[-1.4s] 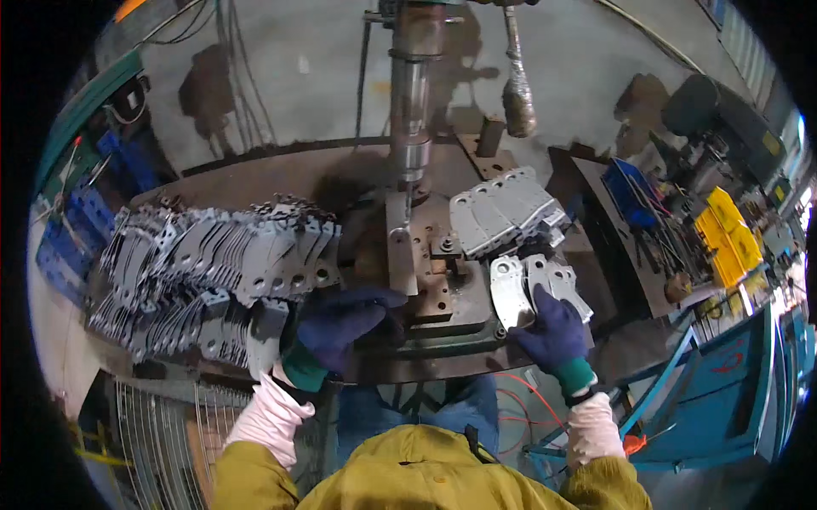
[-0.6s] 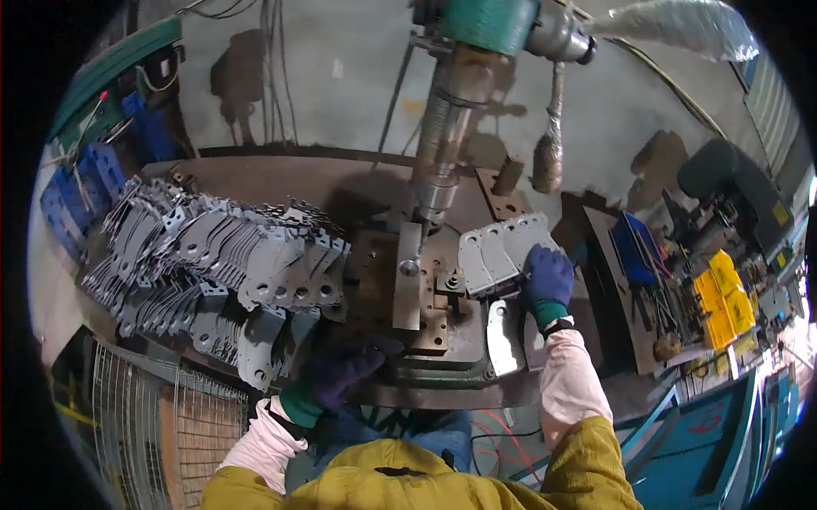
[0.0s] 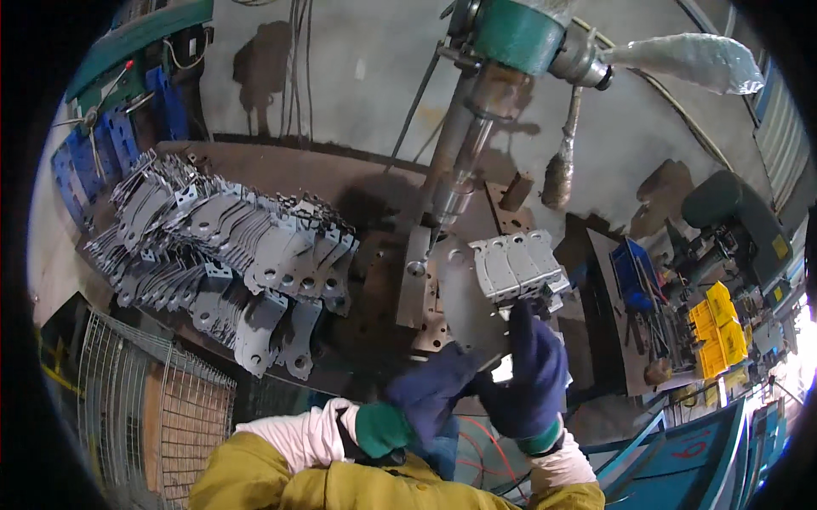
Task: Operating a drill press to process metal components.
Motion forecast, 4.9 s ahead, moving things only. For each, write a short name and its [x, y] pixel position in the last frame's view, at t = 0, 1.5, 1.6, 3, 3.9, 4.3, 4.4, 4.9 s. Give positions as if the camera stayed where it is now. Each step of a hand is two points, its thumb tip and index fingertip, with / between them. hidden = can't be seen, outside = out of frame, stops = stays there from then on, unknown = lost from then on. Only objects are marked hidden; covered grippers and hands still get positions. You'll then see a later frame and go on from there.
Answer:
curved gray metal plate with holes: [467, 301] [406, 300] [406, 300] [404, 297] [389, 295] [413, 282] stops
drill press feed handle with wrapped grip: [558, 178] [566, 183] [565, 183] [566, 156] [561, 178] [571, 183] [569, 185] [561, 167]
left hand: [461, 381]/[475, 341] [399, 340]/[392, 320] [400, 340]/[393, 323] [401, 332]/[403, 329] [376, 332]/[372, 313] [384, 300]/[384, 296] [391, 286]/[390, 289] [386, 274]/[390, 277]
right hand: [482, 372]/[522, 305] [552, 143]/[547, 151] [554, 143]/[548, 150] [556, 126]/[565, 123] [548, 137]/[547, 155] [559, 141]/[557, 164] [558, 144]/[557, 164] [556, 127]/[557, 142]

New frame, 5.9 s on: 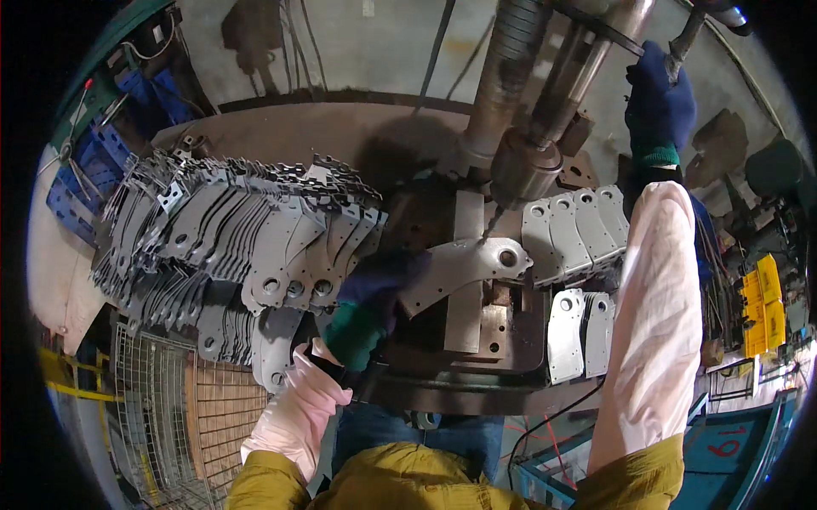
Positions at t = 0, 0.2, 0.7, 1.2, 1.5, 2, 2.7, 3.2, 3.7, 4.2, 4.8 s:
curved gray metal plate with holes: [460, 265] [458, 266] [454, 224] [446, 229] [448, 229] [450, 232] [455, 233] [448, 221] [386, 299] [466, 304] [460, 286]
drill press feed handle with wrapped grip: [654, 101] [651, 100] [678, 143] [657, 122] [653, 106] [659, 105] [658, 103] [661, 129] [676, 148] stops
left hand: [411, 288]/[421, 267] [409, 289]/[418, 265] [411, 260]/[415, 228] [399, 263]/[413, 220] [396, 262]/[414, 226] [417, 263]/[415, 230] [423, 256]/[414, 234] [400, 252]/[414, 217] [413, 337]/[424, 310] [421, 356]/[426, 321] [343, 281]/[342, 265]
right hand: [637, 65]/[640, 50] [638, 66]/[644, 56] [659, 83]/[639, 100] [644, 64]/[632, 79] [640, 57]/[642, 72] [644, 56]/[641, 59] [645, 74]/[644, 57] [644, 73]/[642, 100] [571, 321]/[659, 248] [508, 348]/[520, 277] [499, 333]/[510, 265]

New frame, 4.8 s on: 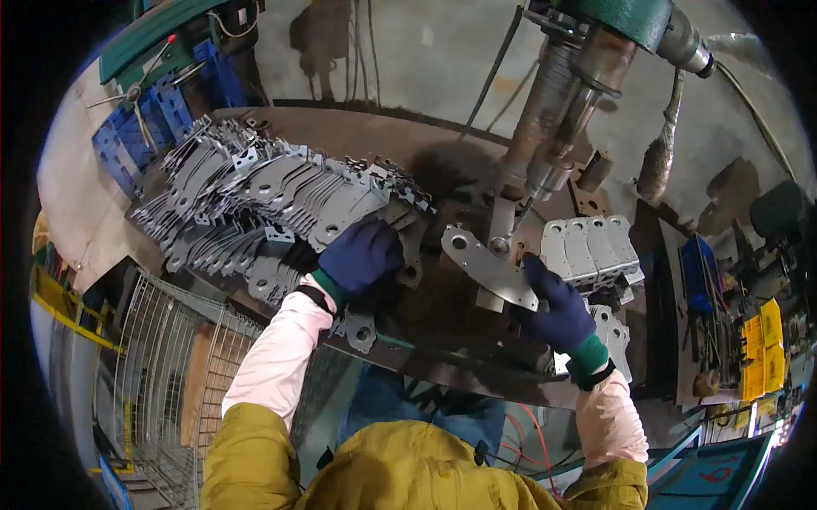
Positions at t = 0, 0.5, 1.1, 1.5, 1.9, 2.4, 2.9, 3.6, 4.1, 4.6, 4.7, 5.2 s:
curved gray metal plate with holes: [489, 270] [493, 277] [487, 248] [490, 247] [490, 245] [489, 250] [488, 252] [489, 250] [472, 243] [476, 245] [474, 245] [467, 249]
drill press feed handle with wrapped grip: [656, 168] [656, 168] [656, 168] [652, 161] [650, 145] [646, 137] [645, 136] [656, 161] [665, 178] [655, 156] [651, 150] [644, 140]
left hand: [392, 255]/[394, 241] [450, 286]/[479, 230] [462, 261]/[467, 233] [461, 253]/[468, 234] [459, 253]/[466, 233] [460, 262]/[466, 240] [460, 266]/[467, 237] [467, 258]/[465, 239] [442, 248]/[452, 228] [446, 250]/[454, 232] [447, 250]/[455, 232] [443, 258]/[452, 229]
right hand: [516, 314]/[531, 259] [519, 308]/[535, 246] [675, 128]/[686, 115] [646, 121]/[637, 118] [642, 103]/[640, 116] [646, 97]/[643, 112] [649, 94]/[645, 105] [649, 119]/[643, 131] [658, 131]/[646, 138] [647, 111]/[638, 129] [646, 108]/[638, 124] [643, 98]/[642, 115]

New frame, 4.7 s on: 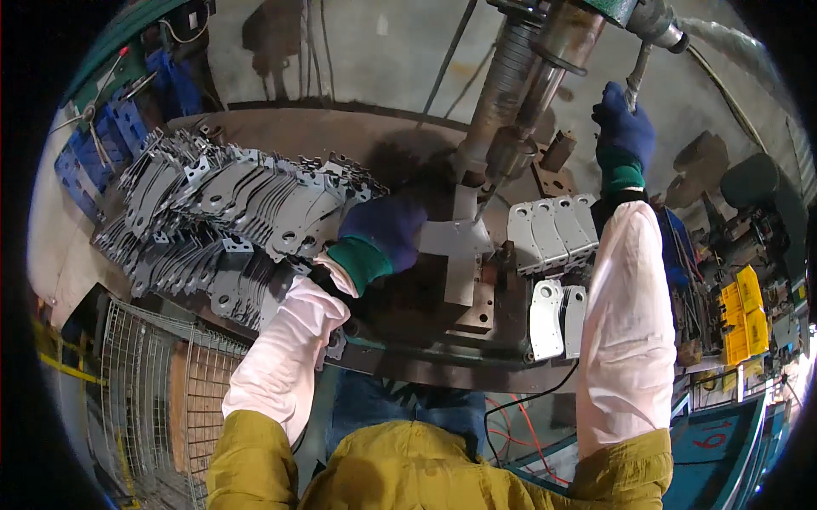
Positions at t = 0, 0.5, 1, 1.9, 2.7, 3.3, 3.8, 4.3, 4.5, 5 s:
curved gray metal plate with holes: [437, 238] [430, 243] [433, 244] [433, 245] [437, 221] stops
drill press feed handle with wrapped grip: [619, 129] [613, 119] [615, 117] [617, 118] [637, 152] [620, 135] [617, 122] stops
left hand: [409, 246]/[416, 227] [406, 255]/[413, 224] [403, 258]/[415, 224] [405, 257]/[412, 228] [412, 233]/[417, 209] [410, 222]/[416, 203] [406, 231]/[410, 206] stops
right hand: [612, 86]/[603, 103] [609, 76]/[607, 93] [610, 71]/[610, 84] [609, 71]/[611, 89] [621, 106]/[614, 129] [610, 89]/[606, 114] [604, 81]/[612, 91] [606, 91]/[603, 74] [609, 87]/[611, 74] [602, 72]/[606, 86]

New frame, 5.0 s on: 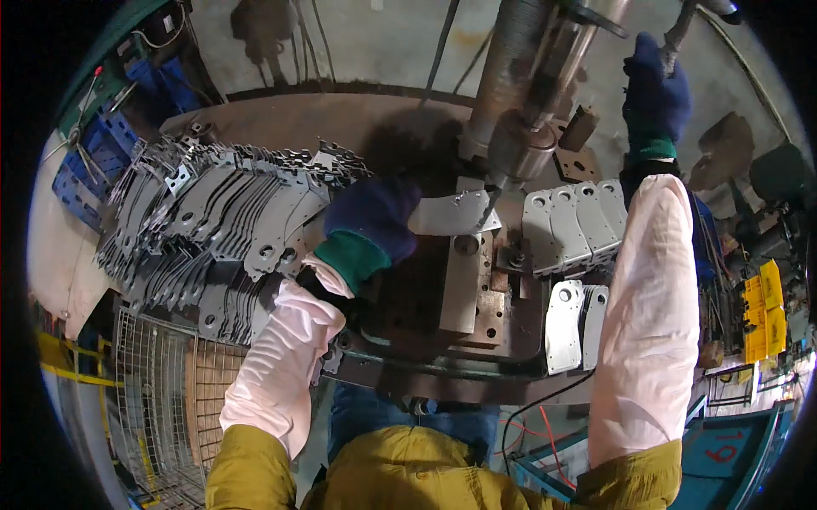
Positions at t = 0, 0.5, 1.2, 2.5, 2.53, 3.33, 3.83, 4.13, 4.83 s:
curved gray metal plate with holes: [435, 215] [434, 216] [434, 202] [432, 205] [431, 204] [431, 207] [433, 203] [442, 195] [171, 277]
drill press feed handle with wrapped grip: [652, 93] [668, 132] [665, 130] [655, 95] [655, 96] [654, 97] [654, 115] [669, 142] [673, 148]
left hand: [401, 229]/[406, 201] [397, 224]/[406, 202] [404, 193]/[410, 181] [398, 202]/[410, 181] [398, 202]/[410, 181] [399, 200]/[408, 181] [405, 196]/[410, 180] [427, 210]/[414, 189] [182, 324]/[207, 307]
right hand: [633, 39]/[636, 56] [653, 74]/[639, 100] [645, 73]/[637, 91] [635, 47]/[641, 54] [636, 45]/[641, 55] [635, 42]/[640, 60] [643, 59]/[642, 82] [669, 87]/[647, 102] [669, 88]/[648, 97]

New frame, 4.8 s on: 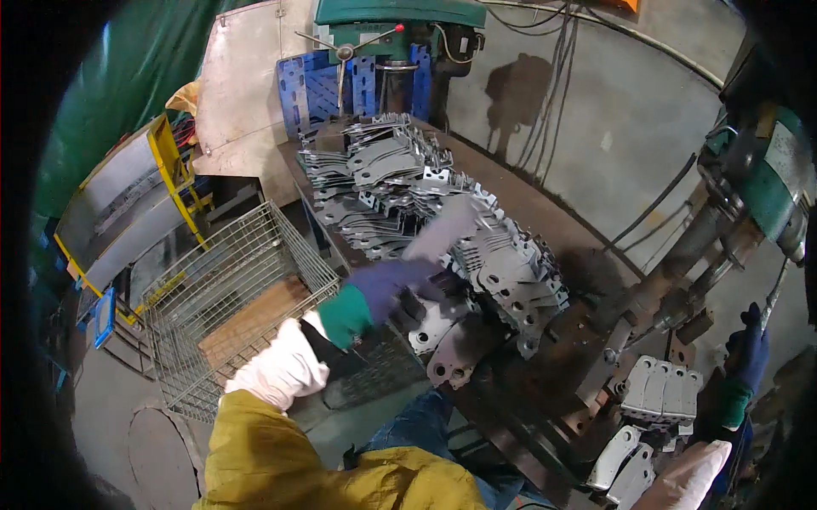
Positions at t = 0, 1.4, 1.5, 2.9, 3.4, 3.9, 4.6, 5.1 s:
curved gray metal plate with holes: [438, 237] [411, 163] [410, 166] hidden hidden hidden hidden hidden
left hand: [425, 270]/[437, 276] [383, 139]/[397, 152] [388, 139]/[399, 151] [498, 286]/[493, 280] [505, 298]/[503, 274] [451, 202]/[467, 213] [445, 202]/[466, 214] [450, 226]/[455, 227]
right hand: [758, 308]/[746, 313] [749, 333]/[752, 317] [748, 335]/[752, 317] [505, 339]/[524, 316] [521, 327]/[534, 305] [492, 292]/[544, 287] [482, 311]/[532, 297] [472, 326]/[525, 304]

